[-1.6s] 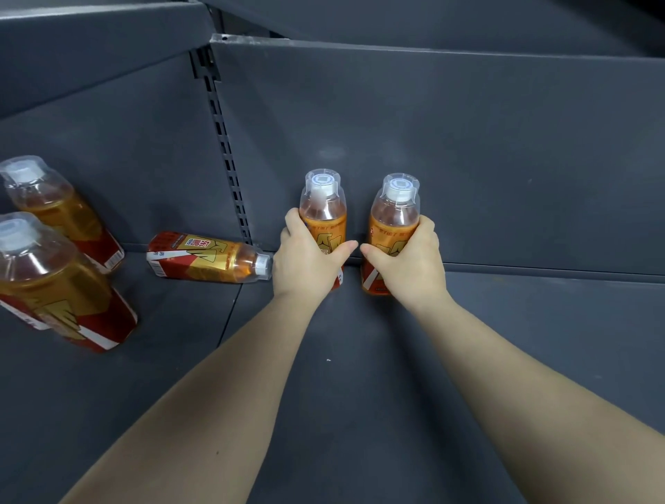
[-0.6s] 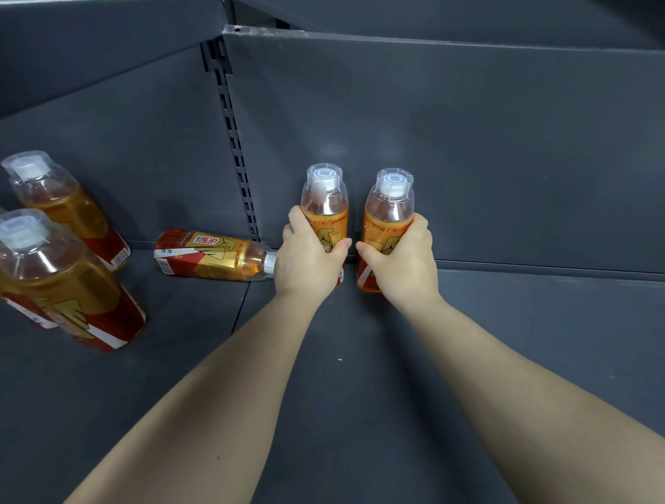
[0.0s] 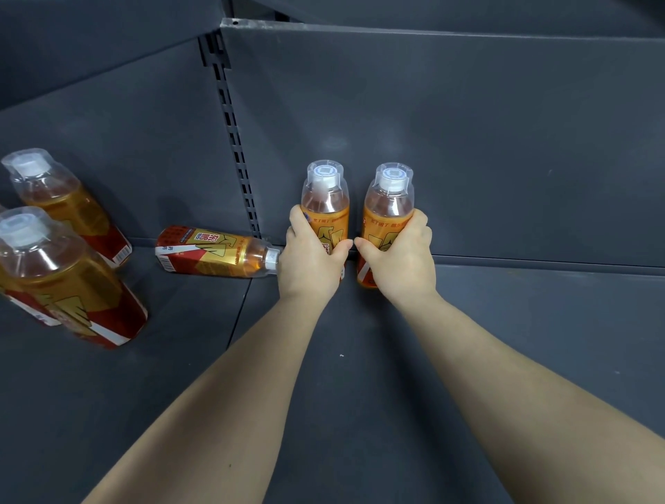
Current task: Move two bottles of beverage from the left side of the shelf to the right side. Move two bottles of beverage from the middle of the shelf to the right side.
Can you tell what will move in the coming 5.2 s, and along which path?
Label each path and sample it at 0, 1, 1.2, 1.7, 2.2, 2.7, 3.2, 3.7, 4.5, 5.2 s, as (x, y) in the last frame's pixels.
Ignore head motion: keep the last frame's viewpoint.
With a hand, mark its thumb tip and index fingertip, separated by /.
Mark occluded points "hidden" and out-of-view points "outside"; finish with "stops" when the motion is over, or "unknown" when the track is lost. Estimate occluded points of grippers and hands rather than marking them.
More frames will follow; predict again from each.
amber drink bottle with red and gold label: (71, 280) (71, 280) (71, 280) (71, 280) (71, 280) (71, 280) (71, 280) (71, 280) (103, 253) (127, 246)
amber drink bottle with red and gold label: (215, 254) (215, 254) (215, 254) (215, 254) (215, 254) (215, 254) (215, 254) (215, 254) (217, 253) (244, 254)
left hand: (348, 239)/(298, 204) (404, 402)/(362, 336) outside/(359, 425) outside outside outside outside (49, 338)/(20, 262) (104, 277)/(69, 224) (129, 269)/(96, 218)
right hand: (357, 237)/(404, 214) (416, 418)/(437, 363) outside/(451, 453) outside outside outside outside/(26, 357) (105, 324)/(145, 290) (202, 263)/(247, 259) (247, 242)/(285, 262)

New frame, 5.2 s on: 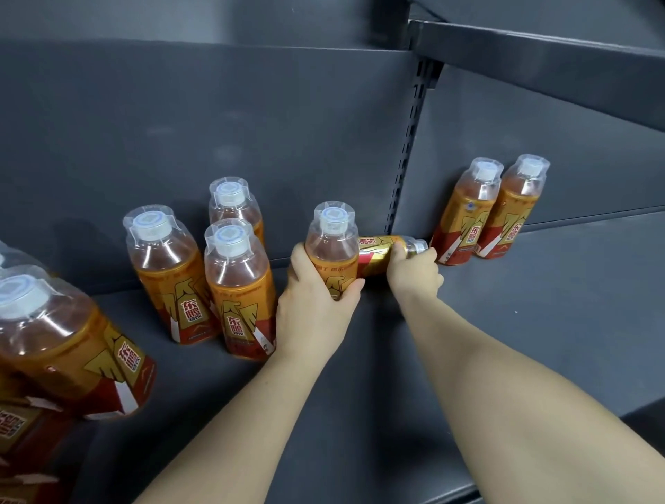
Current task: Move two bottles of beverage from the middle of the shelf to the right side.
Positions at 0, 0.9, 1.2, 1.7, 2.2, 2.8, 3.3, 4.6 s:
amber drink bottle with red and gold label: (334, 258) (332, 258) (331, 259) (330, 261) (329, 263) (321, 295) (317, 302) (316, 304)
amber drink bottle with red and gold label: (383, 254) (368, 227) (369, 216) (377, 245) (375, 242) (399, 292) (395, 298) (394, 306)
left hand: (360, 275)/(301, 237) (361, 276)/(305, 240) (365, 275)/(302, 242) (364, 278)/(301, 245) (363, 286)/(299, 244) (360, 317)/(286, 275) (359, 330)/(279, 285) (350, 332)/(277, 290)
right hand: (403, 239)/(427, 252) (359, 218)/(406, 205) (350, 214)/(392, 178) (364, 217)/(410, 191) (352, 244)/(386, 220) (378, 291)/(412, 259) (360, 318)/(412, 274) (363, 329)/(408, 287)

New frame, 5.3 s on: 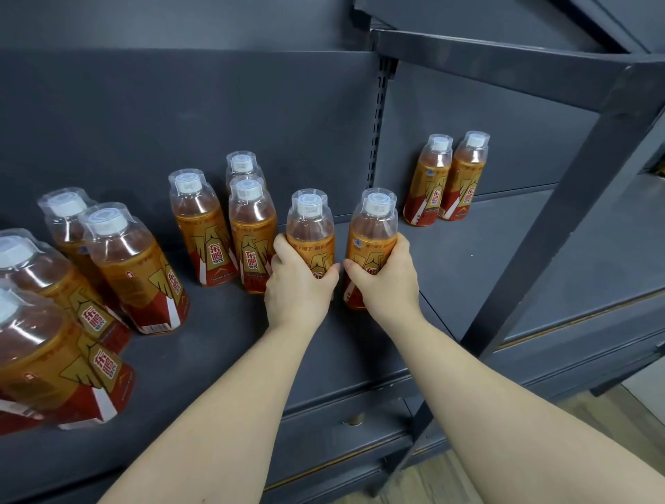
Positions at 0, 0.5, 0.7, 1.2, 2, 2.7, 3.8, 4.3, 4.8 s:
amber drink bottle with red and gold label: (311, 243) (331, 315) (373, 386) (617, 472) (603, 270) (531, 215) (455, 195) (446, 194) (444, 192)
amber drink bottle with red and gold label: (371, 245) (411, 321) (479, 400) outside outside (583, 216) (499, 190) (486, 189) (482, 187)
left hand: (338, 260)/(282, 234) (366, 332)/(290, 300) (413, 400)/(331, 371) (664, 496)/(561, 433) (636, 290)/(565, 253) (552, 225)/(500, 206) (473, 204)/(431, 192) (462, 213)/(424, 202) (461, 212)/(423, 200)
right hand: (345, 259)/(378, 235) (375, 340)/(410, 302) (430, 418)/(468, 372) outside (657, 299)/outside (560, 228)/(576, 206) (482, 202)/(492, 179) (472, 213)/(483, 193) (467, 211)/(479, 194)

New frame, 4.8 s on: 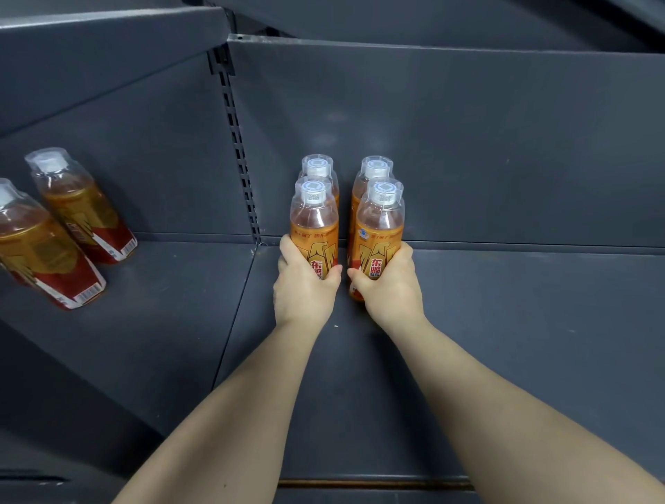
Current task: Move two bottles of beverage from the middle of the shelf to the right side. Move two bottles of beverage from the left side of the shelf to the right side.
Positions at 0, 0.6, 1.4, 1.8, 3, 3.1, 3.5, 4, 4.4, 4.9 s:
amber drink bottle with red and gold label: outside outside outside outside outside outside outside outside outside (4, 217)
left hand: (338, 264)/(291, 239) (340, 265)/(292, 238) (366, 408)/(326, 351) outside outside outside outside outside outside (30, 254)/outside
right hand: (350, 265)/(387, 244) (348, 267)/(386, 244) (389, 409)/(411, 358) outside outside outside outside outside/(44, 293) (1, 278)/(78, 234) (7, 259)/(67, 230)

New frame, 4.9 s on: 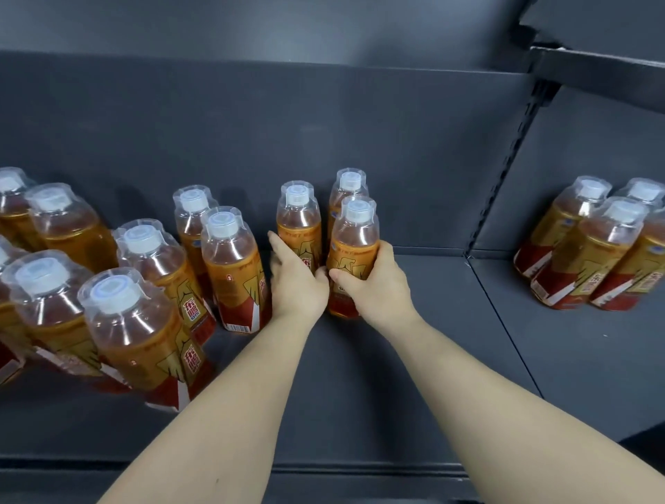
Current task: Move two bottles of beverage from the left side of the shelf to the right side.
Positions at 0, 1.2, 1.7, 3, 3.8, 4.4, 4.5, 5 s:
amber drink bottle with red and gold label: (299, 231) (313, 243) (321, 252) outside outside outside outside outside
amber drink bottle with red and gold label: (352, 257) (382, 252) (391, 267) outside outside outside outside outside
left hand: (320, 265)/(265, 230) (342, 262)/(285, 237) (351, 270)/(298, 249) outside outside outside outside outside
right hand: (331, 269)/(363, 243) (350, 271)/(392, 241) (363, 281)/(401, 258) outside outside outside outside outside

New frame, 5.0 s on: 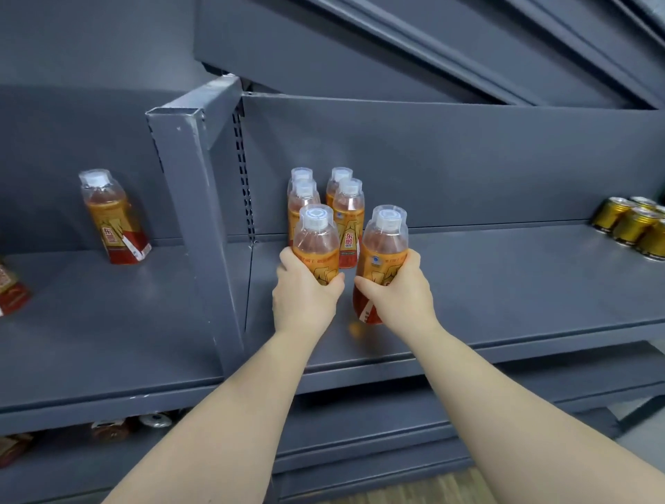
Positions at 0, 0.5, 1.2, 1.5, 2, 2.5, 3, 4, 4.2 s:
amber drink bottle with red and gold label: (316, 258) (308, 254) (310, 238) (310, 237) (309, 237) (310, 239) stops
amber drink bottle with red and gold label: (381, 262) (364, 253) (358, 238) (357, 237) (356, 237) (357, 239) stops
left hand: (343, 269)/(296, 250) (332, 262)/(288, 249) (331, 252)/(291, 238) (332, 251)/(293, 238) (331, 257)/(290, 238) (329, 262)/(276, 240) (350, 308)/(310, 270) (133, 491)/(106, 447) (0, 492)/outside
right hand: (357, 274)/(390, 255) (343, 264)/(369, 245) (336, 252)/(363, 234) (334, 252)/(362, 232) (337, 256)/(362, 236) (340, 266)/(367, 249) (361, 303)/(373, 281) (151, 481)/(183, 411) (31, 485)/(79, 414)

